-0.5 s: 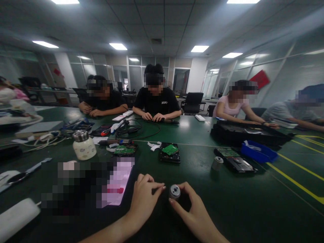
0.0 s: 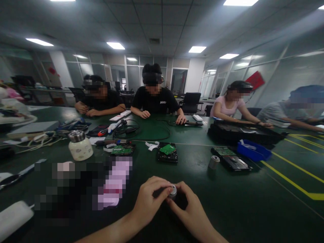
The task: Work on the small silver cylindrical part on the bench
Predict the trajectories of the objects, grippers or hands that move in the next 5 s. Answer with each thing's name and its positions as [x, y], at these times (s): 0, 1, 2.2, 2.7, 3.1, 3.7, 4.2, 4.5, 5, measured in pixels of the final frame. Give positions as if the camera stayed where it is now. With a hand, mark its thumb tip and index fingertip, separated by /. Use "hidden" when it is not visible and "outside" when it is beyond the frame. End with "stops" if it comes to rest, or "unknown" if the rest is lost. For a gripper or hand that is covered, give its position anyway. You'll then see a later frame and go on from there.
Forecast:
left hand: [171, 189]/[175, 188] [168, 183]/[172, 172] [130, 166]/[121, 153] [130, 166]/[121, 152] [126, 164]/[115, 151] [171, 186]/[170, 169] [169, 184]/[172, 184] [158, 184]/[163, 179] [169, 187]/[173, 186]

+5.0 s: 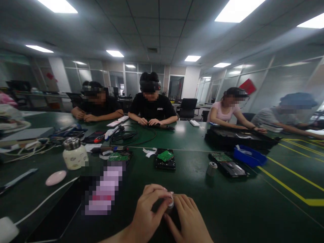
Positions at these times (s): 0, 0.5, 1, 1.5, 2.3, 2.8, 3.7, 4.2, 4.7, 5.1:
small silver cylindrical motor: [170, 204] [170, 207] [170, 203] [168, 203] [168, 202] [168, 200] [161, 194] [167, 197] stops
left hand: [167, 197]/[171, 195] [168, 204]/[172, 200] [168, 199]/[171, 196] [152, 192]/[154, 196] [165, 196]/[162, 200] [165, 213]/[167, 191] [164, 200]/[164, 189] [168, 206]/[168, 195] [167, 205]/[168, 195] [166, 211]/[169, 198]
right hand: [170, 214]/[166, 200] [163, 220]/[167, 203] [170, 215]/[166, 201] [168, 211]/[168, 200] [169, 211]/[165, 201] [176, 200]/[169, 191] [180, 202]/[177, 196] [177, 194]/[173, 190] [169, 194]/[165, 191] [175, 208]/[172, 184]

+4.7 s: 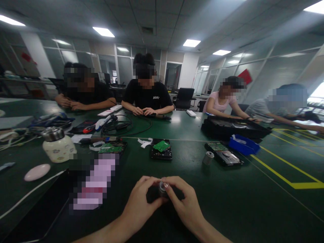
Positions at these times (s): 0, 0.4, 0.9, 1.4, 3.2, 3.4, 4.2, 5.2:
small silver cylindrical motor: [163, 189] [165, 188] [164, 188] [163, 189] [165, 183] [164, 184] [166, 186] [163, 186]
left hand: [163, 196]/[165, 185] [162, 202]/[166, 190] [158, 202]/[162, 176] [157, 207]/[159, 183] [166, 203]/[171, 183] [163, 194]/[171, 185] [166, 180]/[169, 180] [164, 180]/[167, 180]
right hand: [166, 185]/[161, 182] [172, 198]/[169, 175] [170, 199]/[164, 182] [169, 201]/[163, 185] unknown

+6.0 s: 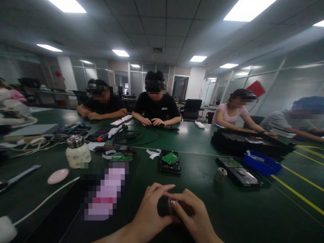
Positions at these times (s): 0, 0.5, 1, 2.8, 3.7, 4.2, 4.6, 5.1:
small silver cylindrical motor: [172, 206] [165, 195] [171, 199] stops
left hand: [176, 218]/[175, 187] [167, 203]/[168, 187] [173, 209]/[176, 198] [159, 189]/[161, 191] [172, 193]/[176, 193] [173, 193]/[175, 194] [172, 194]/[177, 194] [158, 180]/[157, 183]
right hand: [173, 201]/[168, 196] [178, 199]/[177, 199] [183, 194]/[178, 190] [190, 219]/[191, 220] [249, 211]/[219, 228] [169, 211]/[172, 197] [169, 209]/[169, 201] [201, 192]/[198, 214]

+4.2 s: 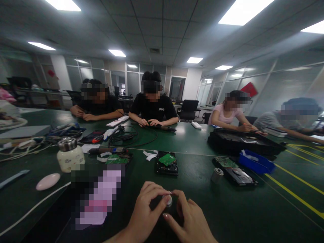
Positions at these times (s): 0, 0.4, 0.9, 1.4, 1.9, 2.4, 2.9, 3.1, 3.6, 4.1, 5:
small silver cylindrical motor: [168, 202] [168, 203] [166, 203] [167, 203] [167, 204] [166, 205] [166, 205] [166, 206] [167, 207] [165, 205] [162, 199]
left hand: [169, 196]/[172, 197] [169, 196]/[174, 196] [154, 182]/[154, 185] [168, 197]/[172, 197] [166, 201]/[171, 195] [152, 188]/[154, 191] [160, 192]/[163, 190] [166, 197]/[170, 195] [167, 198]/[171, 198] [163, 217]/[170, 200] [164, 206]/[167, 193]
right hand: [165, 214]/[169, 200] [166, 212]/[166, 203] [198, 193]/[195, 216] [167, 215]/[167, 208] [166, 213]/[167, 209] [161, 216]/[168, 208] [165, 216]/[168, 209] [165, 216]/[165, 206] [165, 216]/[165, 206] [173, 217]/[164, 196] [176, 204]/[168, 190]

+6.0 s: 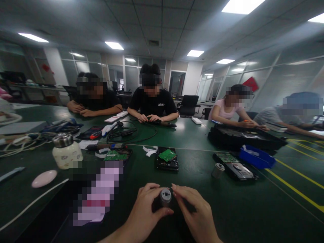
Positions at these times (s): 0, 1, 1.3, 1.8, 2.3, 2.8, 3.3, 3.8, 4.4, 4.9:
left hand: [169, 210]/[171, 192] [167, 209]/[171, 194] [168, 204]/[168, 188] [158, 186]/[160, 184] [158, 188]/[161, 184] [164, 192]/[170, 182] [162, 194]/[166, 185] [163, 196]/[167, 187] [166, 193]/[170, 190] [148, 187]/[153, 179]
right hand: [177, 197]/[171, 189] [171, 202]/[163, 193] [181, 196]/[175, 179] [168, 209]/[164, 196] [165, 207]/[164, 196] [165, 207]/[163, 193] [164, 207]/[163, 194] stops

